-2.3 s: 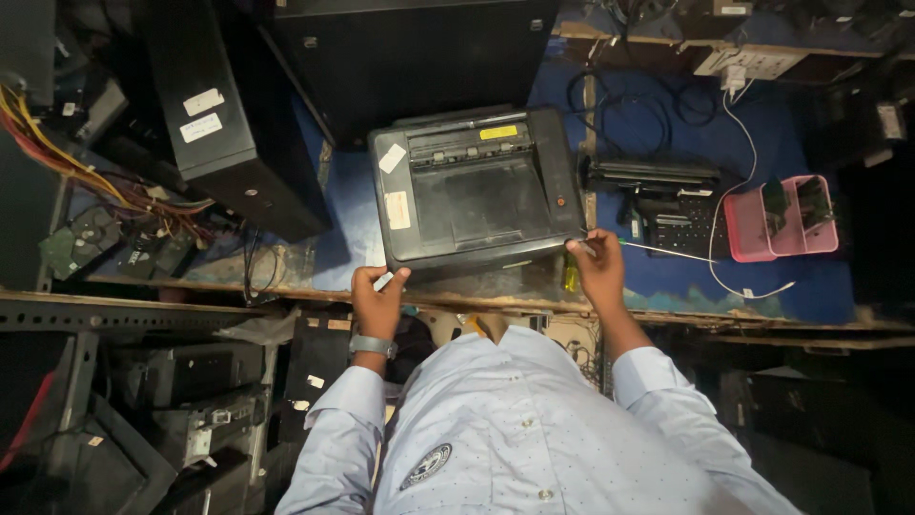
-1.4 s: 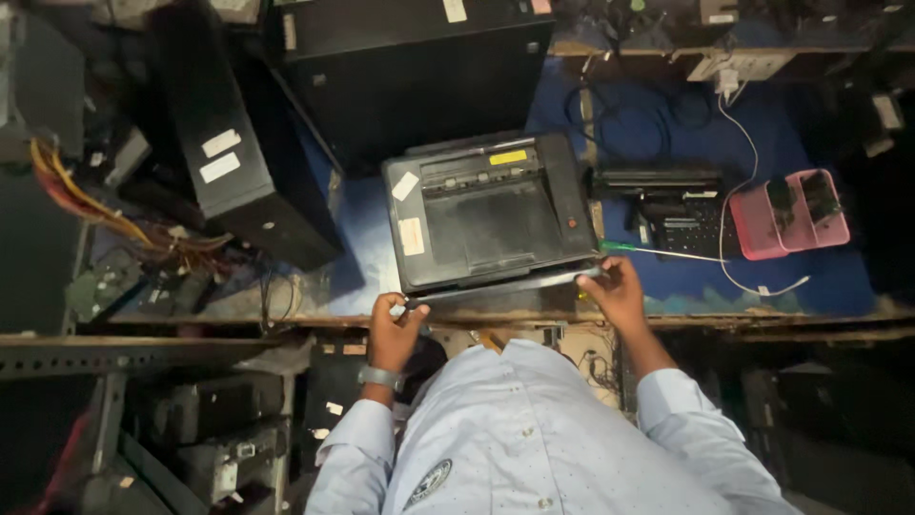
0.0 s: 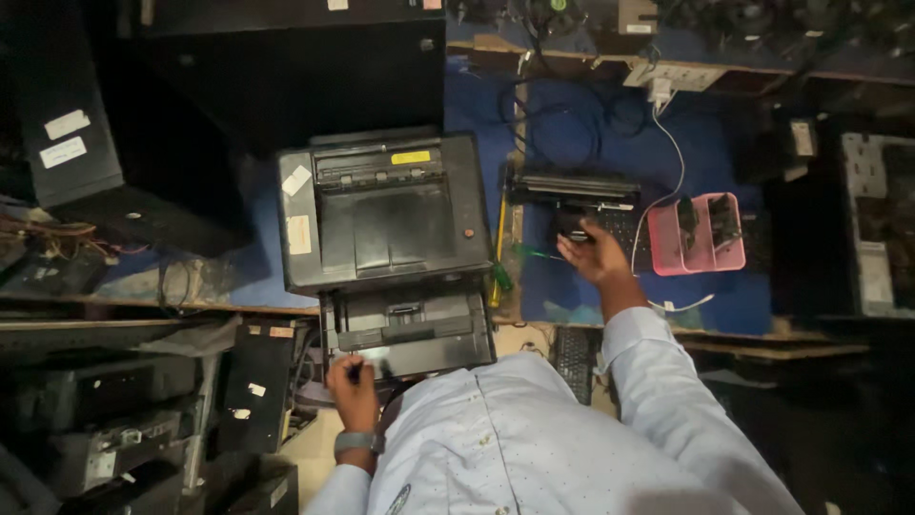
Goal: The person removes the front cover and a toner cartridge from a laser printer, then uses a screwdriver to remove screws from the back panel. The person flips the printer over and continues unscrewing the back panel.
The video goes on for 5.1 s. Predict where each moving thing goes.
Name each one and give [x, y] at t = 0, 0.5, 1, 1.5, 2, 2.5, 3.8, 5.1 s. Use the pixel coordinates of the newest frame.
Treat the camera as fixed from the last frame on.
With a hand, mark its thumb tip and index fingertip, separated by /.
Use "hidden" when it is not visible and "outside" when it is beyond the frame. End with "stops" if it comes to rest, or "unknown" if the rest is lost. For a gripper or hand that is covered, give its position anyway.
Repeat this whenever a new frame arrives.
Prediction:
black laser printer: [386, 222] [372, 224] [381, 224] [381, 224] [381, 224] [381, 224] [403, 211] [386, 214]
black toner cartridge: [575, 197] [595, 200] [493, 320] [373, 436] [360, 432] [296, 424] [233, 451] [243, 353]
left hand: [366, 363]/[359, 360] [414, 371]/[409, 362] [413, 329]/[437, 275] [312, 452]/[375, 366] [304, 395]/[366, 383] [336, 454]/[334, 385] [263, 474]/[261, 448] [289, 387]/[282, 365]
right hand: [586, 216]/[574, 218] [602, 259]/[600, 249] [585, 373]/[552, 350] [513, 421]/[471, 412] [499, 433]/[472, 403] [333, 457]/[386, 387] [477, 349]/[464, 357] [442, 278]/[486, 230]

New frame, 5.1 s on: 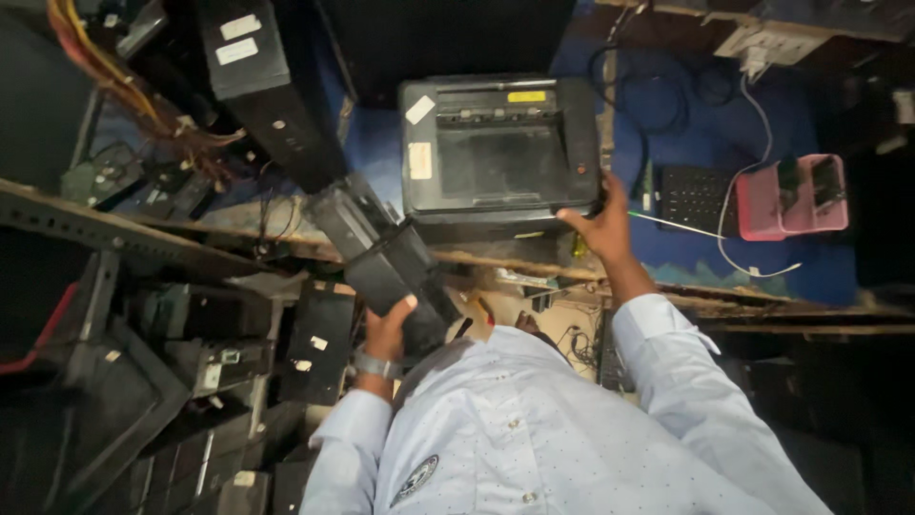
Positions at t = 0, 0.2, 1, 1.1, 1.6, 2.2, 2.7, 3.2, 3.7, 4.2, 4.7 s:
black laser printer: [500, 154] [495, 153] [498, 158] [495, 152] [492, 162] [509, 138] [509, 138] [509, 138] [509, 138] [495, 140] [490, 142]
black toner cartridge: [380, 257] [383, 214] [356, 223] [344, 218] [373, 200] [516, 153] [767, 156] [755, 151] [746, 151] [700, 127] [700, 127]
left hand: [409, 300]/[397, 284] [411, 260]/[405, 243] [373, 267]/[356, 246] [366, 267]/[346, 246] [387, 236]/[366, 216] [472, 261]/[471, 248] [659, 232]/[653, 209] [511, 236]/[511, 229] [386, 177]/[374, 173] [440, 136]/[403, 113] [438, 140]/[398, 108]
right hand: [560, 212]/[609, 169] [557, 224]/[596, 163] [561, 218]/[599, 163] [562, 219]/[598, 163] [560, 224]/[599, 170] [524, 294]/[531, 202] [677, 233]/[760, 197] [691, 208]/[762, 187] [701, 192]/[765, 185] [549, 142]/[576, 127] [553, 153]/[585, 128]

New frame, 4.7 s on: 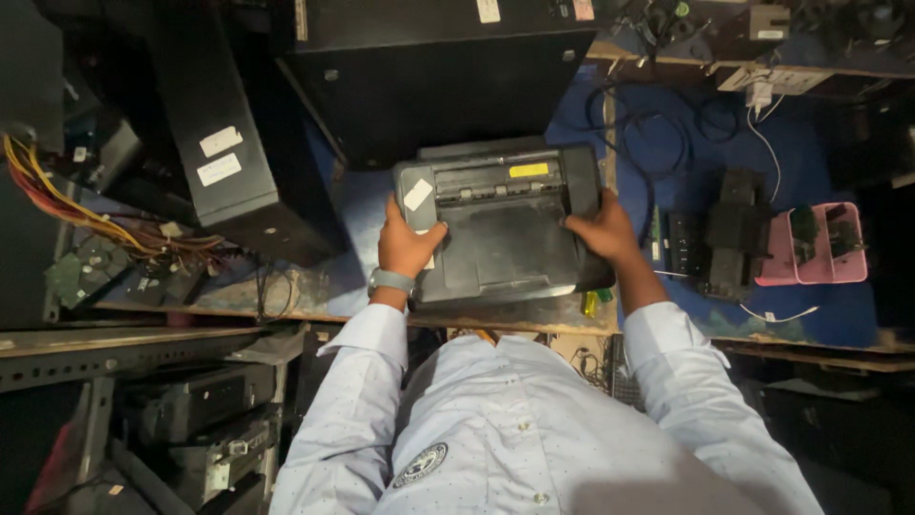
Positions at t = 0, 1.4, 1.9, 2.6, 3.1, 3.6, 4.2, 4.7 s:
black laser printer: [500, 225] [488, 248] [501, 259] [496, 263] [485, 267] [481, 257] [490, 265] [496, 252]
left hand: [443, 224]/[397, 189] [428, 286]/[370, 246] [446, 345]/[385, 305] [419, 344]/[378, 301] [364, 251]/[369, 238] [384, 313]/[373, 304] [470, 396]/[472, 366] [387, 194]/[379, 171]
right hand: [566, 222]/[598, 190] [557, 271]/[603, 234] [567, 320]/[611, 294] [561, 329]/[594, 303] [563, 297]/[595, 262] [553, 201]/[544, 185] [588, 307]/[583, 297] [587, 331]/[566, 336]

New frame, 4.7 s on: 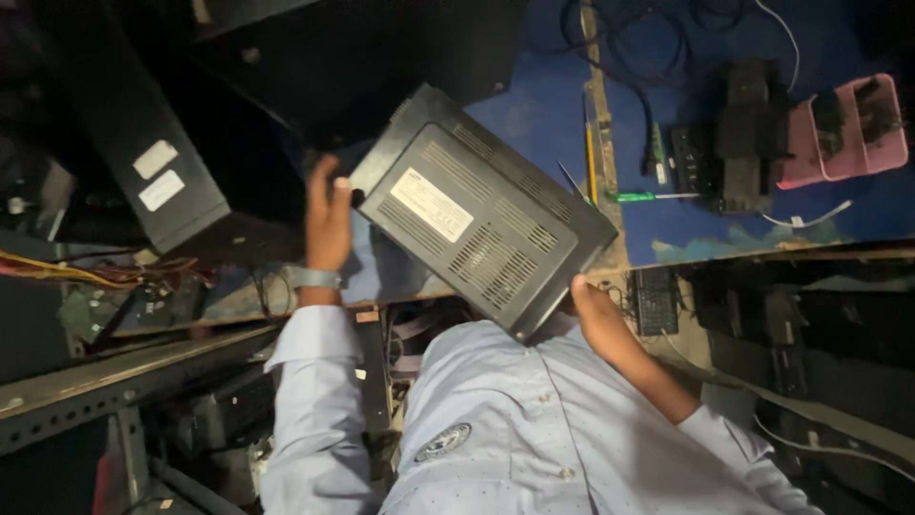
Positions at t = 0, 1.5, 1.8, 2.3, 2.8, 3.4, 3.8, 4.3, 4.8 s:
black laser printer: [479, 215] [484, 208] [491, 213] [487, 256] [498, 189] stops
long yellow screwdriver: [590, 164] [590, 164] [590, 164] [590, 164] [590, 164] [590, 164] [614, 164] [638, 163] hidden
left hand: [343, 179]/[331, 155] [384, 328]/[362, 306] [408, 327]/[393, 301] [418, 340]/[420, 326] [358, 428]/[347, 405] [537, 432]/[527, 437] [508, 409]/[506, 406] [496, 404]/[490, 405] [424, 355]/[424, 349]
right hand: [584, 284]/[565, 290] [616, 129]/[596, 140] [616, 141]/[599, 145] [599, 195]/[584, 211] [588, 255]/[587, 247] [602, 231]/[630, 187] [611, 231]/[618, 209] [653, 238]/[641, 206] [634, 231]/[630, 218]

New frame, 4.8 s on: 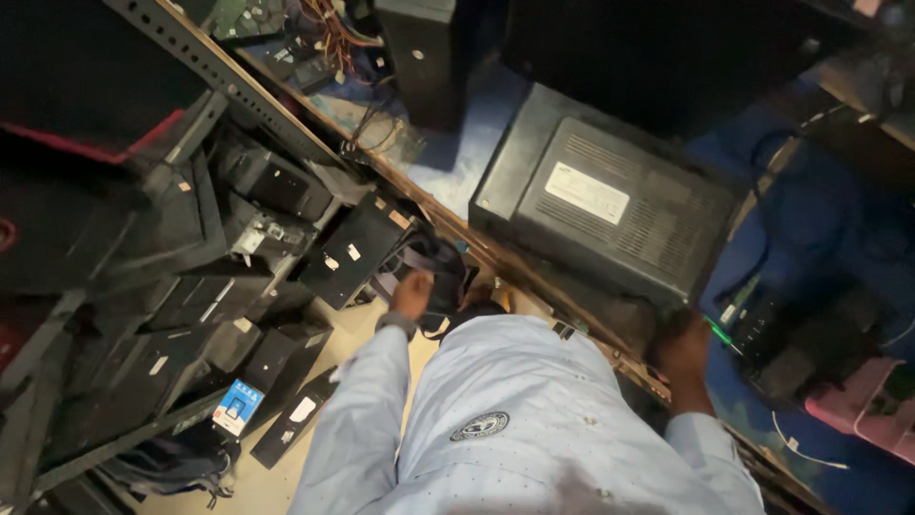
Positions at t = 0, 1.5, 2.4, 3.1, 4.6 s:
long yellow screwdriver: hidden [531, 132] [467, 144] [467, 160] [448, 138]
left hand: [433, 267]/[434, 265] [433, 141]/[440, 130] [441, 138]/[447, 125] [440, 143]/[450, 136] [471, 158]/[489, 149]
right hand: [661, 327]/[668, 315] [631, 318]/[649, 297] [588, 311]/[592, 290] [586, 304]/[580, 294] [573, 298]/[573, 288]

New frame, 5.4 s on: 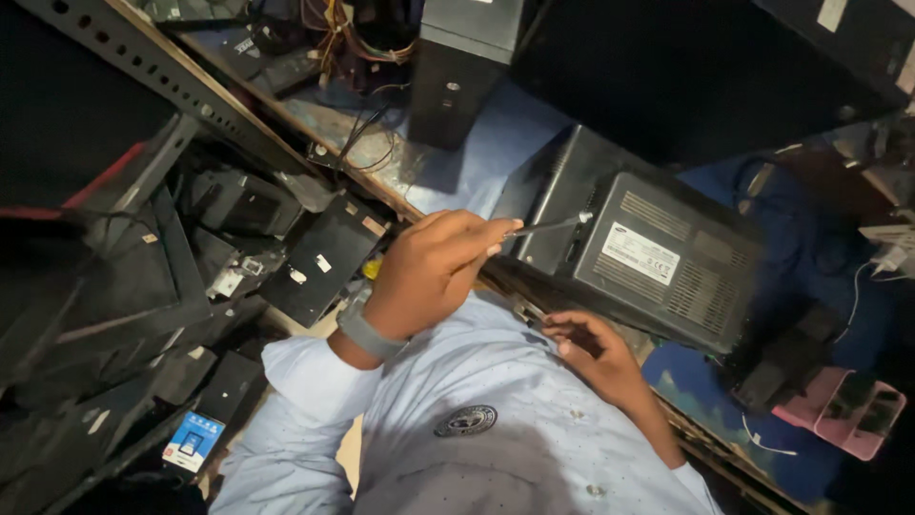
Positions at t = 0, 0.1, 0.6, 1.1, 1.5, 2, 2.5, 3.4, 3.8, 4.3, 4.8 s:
long yellow screwdriver: [479, 243] [462, 240] [413, 178] [377, 131] [371, 110] [393, 125] [558, 230] [772, 372] [882, 444] outside outside
left hand: [487, 249]/[513, 223] [478, 242]/[517, 219] [465, 71]/[468, 18] [442, 14]/outside [428, 11]/outside [440, 7]/outside [562, 170]/[556, 122] [430, 202]/[431, 201] [659, 285]/[677, 278] [898, 447]/outside [797, 397]/[805, 389]
right hand: [560, 345]/[553, 319] [560, 345]/[556, 321] [562, 346]/[553, 329] [564, 344]/[554, 328] [558, 343]/[549, 324] [552, 334]/[540, 316] [529, 312]/[524, 282] [715, 443]/[742, 410] outside outside outside

